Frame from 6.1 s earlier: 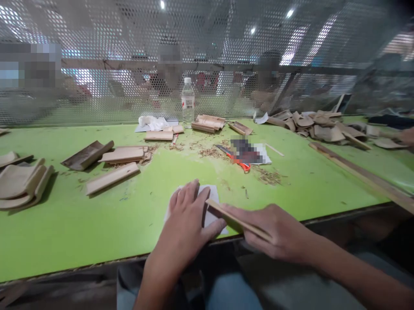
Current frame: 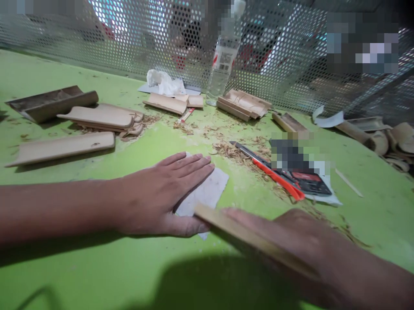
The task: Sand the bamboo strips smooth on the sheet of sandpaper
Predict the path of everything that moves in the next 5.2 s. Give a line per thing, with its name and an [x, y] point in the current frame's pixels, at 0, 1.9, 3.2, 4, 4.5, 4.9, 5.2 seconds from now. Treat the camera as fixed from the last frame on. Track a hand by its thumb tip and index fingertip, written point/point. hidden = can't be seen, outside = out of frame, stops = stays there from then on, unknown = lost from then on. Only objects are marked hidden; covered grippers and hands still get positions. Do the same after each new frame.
pale bamboo strip: [254, 242] [258, 196] [255, 201] [257, 200] [257, 200] [255, 195] [280, 180]
white sandpaper sheet: [201, 195] [198, 196] [198, 196] [198, 197] [198, 197] [200, 199] [168, 225]
right hand: [265, 237]/[228, 199] [258, 211]/[237, 184] [257, 215]/[234, 184] unknown

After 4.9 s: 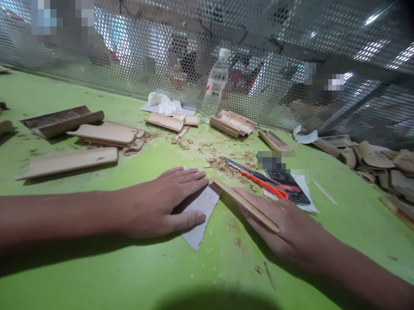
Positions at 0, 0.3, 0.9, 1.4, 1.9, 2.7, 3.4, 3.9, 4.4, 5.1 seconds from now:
pale bamboo strip: [245, 206] [264, 191] [269, 191] [256, 193] [252, 195] [266, 188] [258, 193] [251, 206] [245, 213] [240, 222]
white sandpaper sheet: [196, 209] [166, 235] [164, 234] [163, 238] [162, 240] [158, 246] [160, 220] [160, 215] [173, 220] [174, 222]
left hand: [209, 216]/[212, 181] [206, 190]/[212, 184] [204, 201]/[208, 175] [205, 211]/[213, 179] [205, 213]/[214, 182] [207, 222]/[219, 206] [198, 204]/[214, 206] [190, 180]/[193, 188] [195, 190]/[201, 184] [194, 190]/[199, 191]
right hand: [246, 213]/[230, 189] [259, 198]/[242, 177] [261, 199]/[244, 177] [254, 201]/[238, 179] [251, 204]/[232, 180] [267, 201]/[248, 179] [258, 205]/[240, 180] [255, 216]/[234, 192] [248, 224]/[225, 201] [244, 242]/[216, 220]

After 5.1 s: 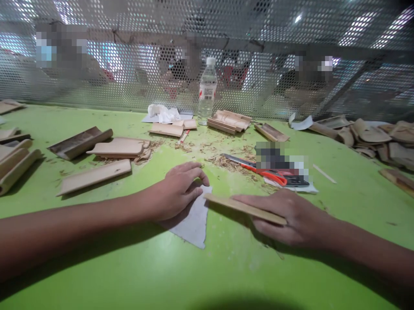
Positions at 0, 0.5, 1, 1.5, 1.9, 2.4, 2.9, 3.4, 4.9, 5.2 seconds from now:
pale bamboo strip: [245, 209] [242, 243] [247, 232] [238, 193] [264, 138] [246, 173] [240, 191] [235, 204] stops
white sandpaper sheet: [188, 217] [188, 217] [188, 217] [186, 217] [172, 196] [201, 201] [195, 196] [191, 194] stops
left hand: [201, 187]/[206, 188] [201, 188]/[207, 189] [200, 189]/[206, 189] [197, 187]/[207, 192] [205, 222]/[217, 214] [226, 216]/[235, 204] [205, 194]/[207, 165] [208, 199]/[213, 185] [213, 209]/[212, 183] [214, 208]/[213, 183]
right hand: [251, 225]/[224, 210] [254, 249]/[221, 226] [256, 245]/[222, 229] [240, 203]/[246, 224] [268, 149]/[275, 179] [247, 182]/[229, 170] [242, 201]/[222, 177] [244, 211]/[220, 186] [248, 207]/[230, 211] [249, 206]/[231, 209]

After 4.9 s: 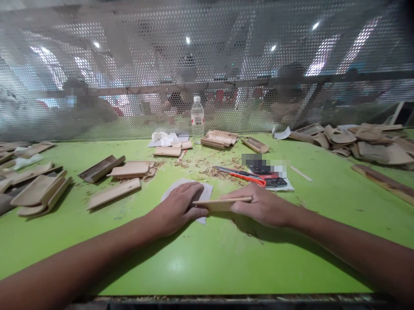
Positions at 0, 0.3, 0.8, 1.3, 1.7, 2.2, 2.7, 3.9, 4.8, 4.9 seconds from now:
pale bamboo strip: [223, 204] [223, 202] [221, 207] [229, 190] [220, 209] [220, 209] [230, 188] [224, 197] [226, 201] [225, 204]
white sandpaper sheet: [189, 198] [189, 198] [189, 198] [187, 196] [188, 198] [188, 197] [188, 198] [201, 218] stops
left hand: [208, 210]/[207, 190] [208, 209]/[207, 190] [207, 209]/[206, 187] [208, 208]/[205, 184] [202, 208]/[206, 190] [202, 208]/[207, 191] [207, 208]/[209, 192] [218, 237]/[233, 235] stops
right hand: [233, 205]/[221, 211] [234, 203]/[222, 209] [234, 205]/[216, 202] [235, 199]/[224, 203] [233, 218]/[213, 214] [232, 218]/[210, 210] [232, 192]/[219, 186] [230, 202]/[213, 191] [233, 204]/[221, 211] [233, 207]/[219, 212]

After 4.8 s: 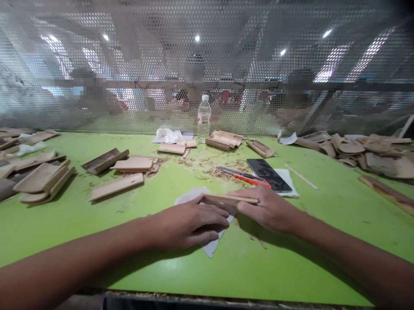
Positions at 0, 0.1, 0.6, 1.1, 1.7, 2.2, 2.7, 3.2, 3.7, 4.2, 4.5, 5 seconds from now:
pale bamboo strip: [230, 203] [228, 206] [231, 194] [229, 197] [237, 189] [230, 200] [226, 206] [230, 198] [226, 209] [226, 203] [228, 199] [225, 207]
white sandpaper sheet: [204, 217] [204, 217] [206, 215] [205, 215] [193, 202] [189, 197] stops
left hand: [221, 237]/[235, 237] [222, 237]/[236, 238] [220, 235]/[235, 233] [219, 235]/[235, 234] [210, 213]/[220, 207] [206, 206]/[210, 192] [206, 207]/[207, 188] [205, 208]/[207, 185] [206, 208]/[211, 204] [206, 206]/[211, 198] [206, 207]/[209, 189] [206, 207]/[208, 186]
right hand: [237, 207]/[224, 213] [237, 209]/[222, 214] [237, 198]/[229, 209] [236, 199]/[223, 203] [239, 190]/[233, 199] [238, 206]/[236, 216] [236, 210]/[240, 221] [238, 206]/[243, 217] [237, 219]/[243, 227] [226, 210]/[220, 213] [226, 205]/[224, 214] [225, 209]/[221, 216]

